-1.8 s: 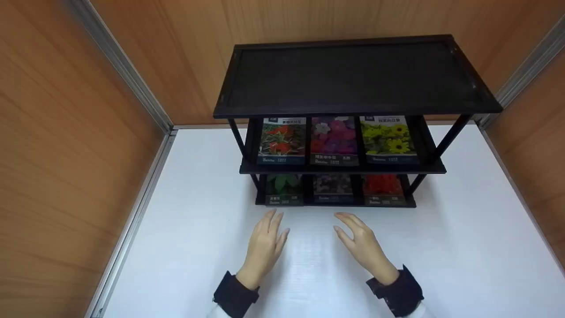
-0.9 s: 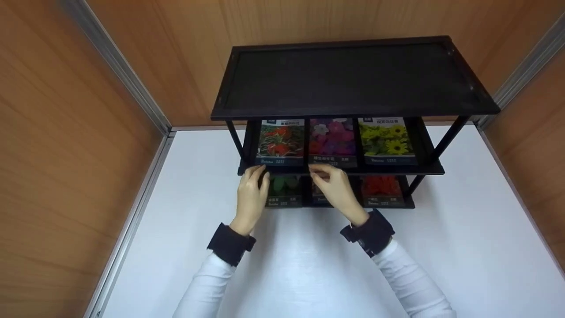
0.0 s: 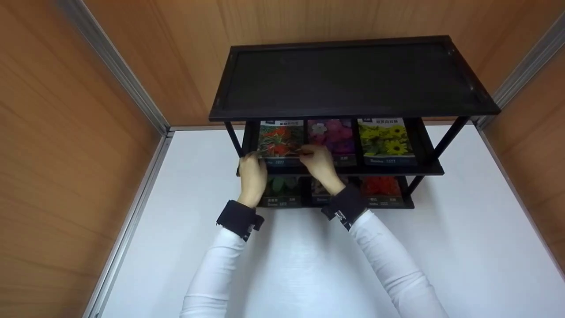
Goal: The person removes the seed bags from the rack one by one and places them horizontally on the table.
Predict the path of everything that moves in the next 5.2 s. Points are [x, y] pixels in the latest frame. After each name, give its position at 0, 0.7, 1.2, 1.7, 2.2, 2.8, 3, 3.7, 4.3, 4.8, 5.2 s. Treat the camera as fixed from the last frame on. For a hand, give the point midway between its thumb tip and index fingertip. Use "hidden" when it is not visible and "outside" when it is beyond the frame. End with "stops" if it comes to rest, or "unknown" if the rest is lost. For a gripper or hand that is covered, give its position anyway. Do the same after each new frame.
red balsam flower seed packet: [281, 141] [284, 140] [284, 144] [285, 154] [285, 171] [284, 189] [282, 195] [279, 210] [274, 219] [269, 225] [264, 230]
left hand: [258, 157] [257, 154] [258, 160] [257, 175] [256, 193] [254, 212] [252, 218] [248, 233] [245, 241] [240, 245] [236, 249]
right hand: [296, 152] [306, 151] [307, 155] [309, 171] [308, 191] [307, 210] [306, 216] [301, 233] [294, 241] [288, 244] [283, 248]

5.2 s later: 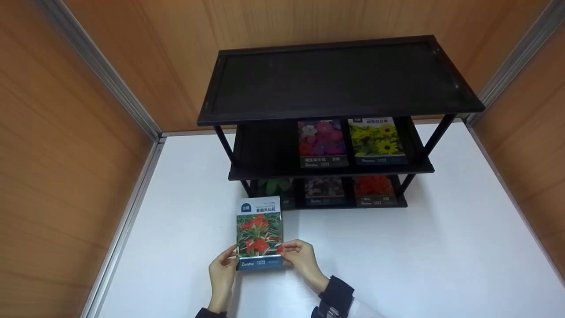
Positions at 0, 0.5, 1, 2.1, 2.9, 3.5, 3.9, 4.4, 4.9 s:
red balsam flower seed packet: [259, 233] [254, 239] [253, 242] [251, 246] [251, 245] [251, 244] [249, 245] [241, 246] [231, 246]
left hand: [231, 253] [227, 258] [225, 261] [224, 265] [227, 259] [249, 255] [254, 260] [247, 262] [236, 263]
right hand: [278, 251] [272, 255] [270, 259] [267, 263] [272, 257] [286, 247] [294, 245] [301, 242] [307, 241]

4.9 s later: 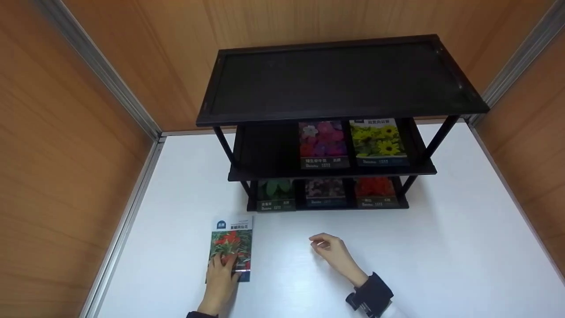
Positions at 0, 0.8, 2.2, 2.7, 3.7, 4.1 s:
red balsam flower seed packet: [230, 247] [212, 246] [205, 246] stops
left hand: [236, 264] [215, 263] [206, 262] [216, 250] [267, 212] [283, 195]
right hand: [307, 242] [311, 242] [313, 244] [317, 237] [326, 214] [328, 199]

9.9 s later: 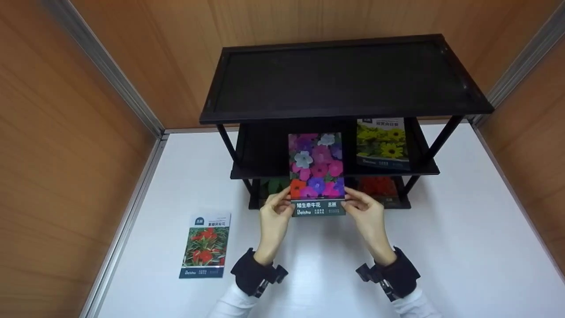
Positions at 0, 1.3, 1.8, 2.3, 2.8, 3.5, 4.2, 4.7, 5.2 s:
pink and purple petunia seed packet: [316, 173] [310, 194] [303, 205] [294, 213] [286, 222] [276, 227] [265, 233] [259, 237] [255, 242]
left hand: [287, 197] [281, 218] [274, 228] [265, 236] [258, 245] [249, 249] [238, 254] [232, 259] [228, 260]
right hand: [341, 196] [333, 217] [326, 227] [316, 235] [308, 243] [297, 245] [284, 250] [276, 254] [271, 258]

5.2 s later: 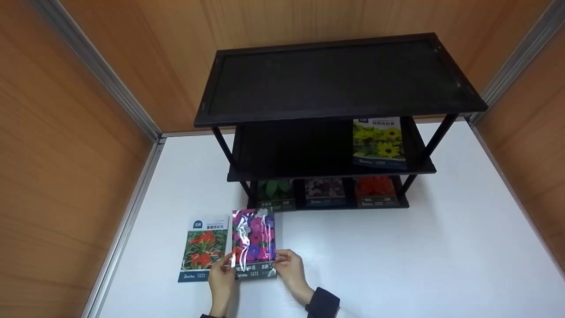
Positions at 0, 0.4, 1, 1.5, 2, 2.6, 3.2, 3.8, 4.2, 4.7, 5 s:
left hand: [227, 263] [224, 265] [222, 266] [220, 266] [221, 265] [224, 260] [240, 246] [258, 225] [276, 208] [301, 188] [312, 177]
right hand: [270, 260] [267, 264] [263, 264] [263, 264] [263, 265] [267, 263] [280, 247] [307, 225] [324, 211] [348, 193] [362, 180]

